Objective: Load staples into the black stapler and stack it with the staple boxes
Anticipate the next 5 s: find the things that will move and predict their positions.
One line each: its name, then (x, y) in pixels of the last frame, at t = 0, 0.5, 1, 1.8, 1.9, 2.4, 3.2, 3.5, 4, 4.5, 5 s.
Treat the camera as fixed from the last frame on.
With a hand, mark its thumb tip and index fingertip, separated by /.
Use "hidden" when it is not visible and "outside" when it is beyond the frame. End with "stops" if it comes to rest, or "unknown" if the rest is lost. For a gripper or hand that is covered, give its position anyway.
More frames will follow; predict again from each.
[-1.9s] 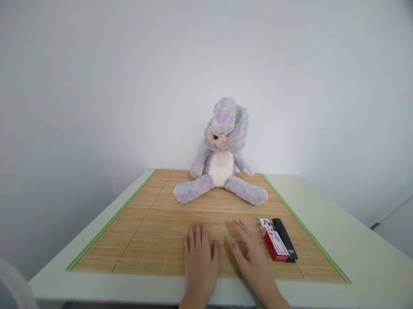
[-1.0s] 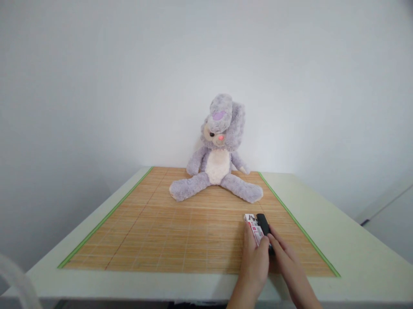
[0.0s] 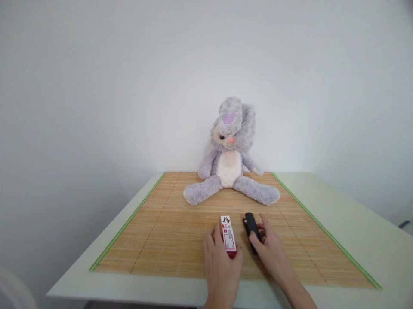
black stapler: (252, 229) (253, 230) (253, 230) (253, 229) (254, 230) (247, 237) (234, 232) (246, 233) stops
red-bordered staple box: (229, 239) (209, 234) (191, 242) (186, 251) stops
red and white sliding staple box: hidden (223, 246) (223, 246) (225, 244) (225, 244) (238, 261) (235, 261) (235, 261) (235, 261) (239, 257) (240, 259)
left hand: (234, 246)/(221, 226) (214, 238)/(208, 233) (192, 249)/(189, 238) (231, 241)/(229, 224) (228, 244)/(224, 229) (244, 270)/(241, 250) (240, 265)/(233, 239) (239, 265)/(233, 238) (230, 266)/(229, 248) (233, 269)/(235, 255) (236, 272)/(234, 251)
right hand: (250, 232)/(258, 215) (254, 233)/(262, 217) (252, 232)/(261, 218) (251, 234)/(259, 220) (253, 235)/(256, 227) (257, 243)/(251, 232) (229, 228)/(228, 221) (265, 220)/(263, 215) (296, 233)/(290, 224) (253, 256)/(254, 266) (255, 255)/(253, 260)

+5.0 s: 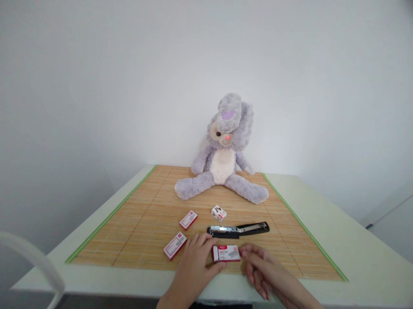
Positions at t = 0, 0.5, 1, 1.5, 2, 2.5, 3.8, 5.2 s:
red and white sliding staple box: (227, 253) (228, 253) (221, 252) (221, 252) (221, 252) (221, 252) (215, 252) (221, 253)
left hand: (223, 265)/(222, 246) (213, 262)/(213, 249) (218, 267)/(216, 238) (219, 269)/(217, 238) (219, 268)/(216, 238) (219, 268)/(216, 238) (210, 264)/(213, 246) (213, 262)/(215, 251)
right hand: (242, 250)/(239, 255) (238, 264)/(231, 248) (227, 241)/(223, 232) (223, 229)/(222, 229) (218, 230)/(217, 231) (219, 227)/(217, 233) (218, 245)/(217, 248) (231, 262)/(231, 260)

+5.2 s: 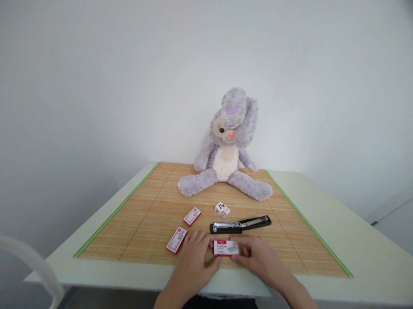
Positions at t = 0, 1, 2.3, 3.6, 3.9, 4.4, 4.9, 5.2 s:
black stapler: (241, 226) (241, 225) (229, 226) (234, 227) (234, 228) (235, 227) (236, 229) (244, 231)
red-bordered staple box: (192, 216) (192, 216) (192, 216) (194, 214) (174, 212) (160, 211) (160, 211) (156, 214)
red and white sliding staple box: (225, 248) (223, 248) (223, 248) (193, 236) (174, 232) (160, 228) (160, 231) (159, 233)
left hand: (217, 258)/(219, 246) (226, 265)/(218, 229) (223, 262)/(221, 237) (196, 231)/(196, 213) (178, 227)/(175, 213) (165, 222)/(160, 212) (176, 220)/(174, 208) (222, 216)/(229, 206)
right hand: (235, 257)/(235, 256) (267, 227)/(262, 221) (229, 227)/(226, 220) (236, 230)/(235, 222) (237, 231)/(236, 223) (238, 231)/(237, 223) (240, 232)/(239, 225) (248, 236)/(248, 228)

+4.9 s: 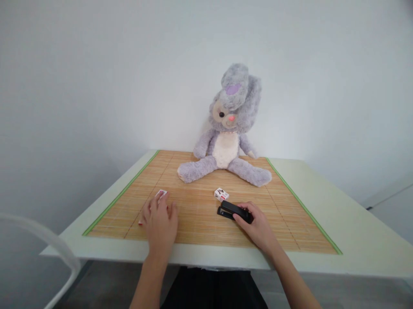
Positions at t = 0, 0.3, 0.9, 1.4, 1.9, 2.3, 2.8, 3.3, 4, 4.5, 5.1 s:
black stapler: (235, 212) (243, 214) (243, 214) (237, 220) (201, 212) (176, 211) (172, 210) stops
small white box with black print: (221, 195) (225, 195) (181, 193) (163, 197) stops
left hand: (177, 203)/(175, 193) (221, 201)/(228, 191) (180, 200)/(188, 193) (158, 199)/(157, 193) (165, 200)/(163, 198) (165, 201)/(162, 199) (162, 201)/(160, 200) (162, 200)/(159, 200) (223, 215)/(213, 198) stops
right hand: (238, 215)/(238, 209) (246, 218)/(246, 212) (245, 218)/(246, 213) (236, 235)/(233, 225) (202, 230)/(203, 214) (176, 231)/(177, 216) (171, 230)/(175, 215) (170, 230)/(175, 213) (230, 219)/(241, 200) stops

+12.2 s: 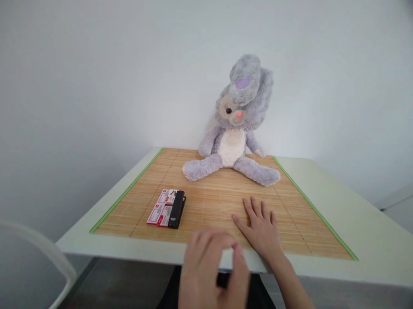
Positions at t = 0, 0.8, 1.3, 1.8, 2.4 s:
black stapler: (177, 209) (177, 209) (198, 201) (218, 200) (224, 201)
left hand: (217, 241)/(216, 228) (210, 230)/(211, 215) (201, 218)/(197, 205) (228, 219)/(221, 204) (231, 222)/(223, 203)

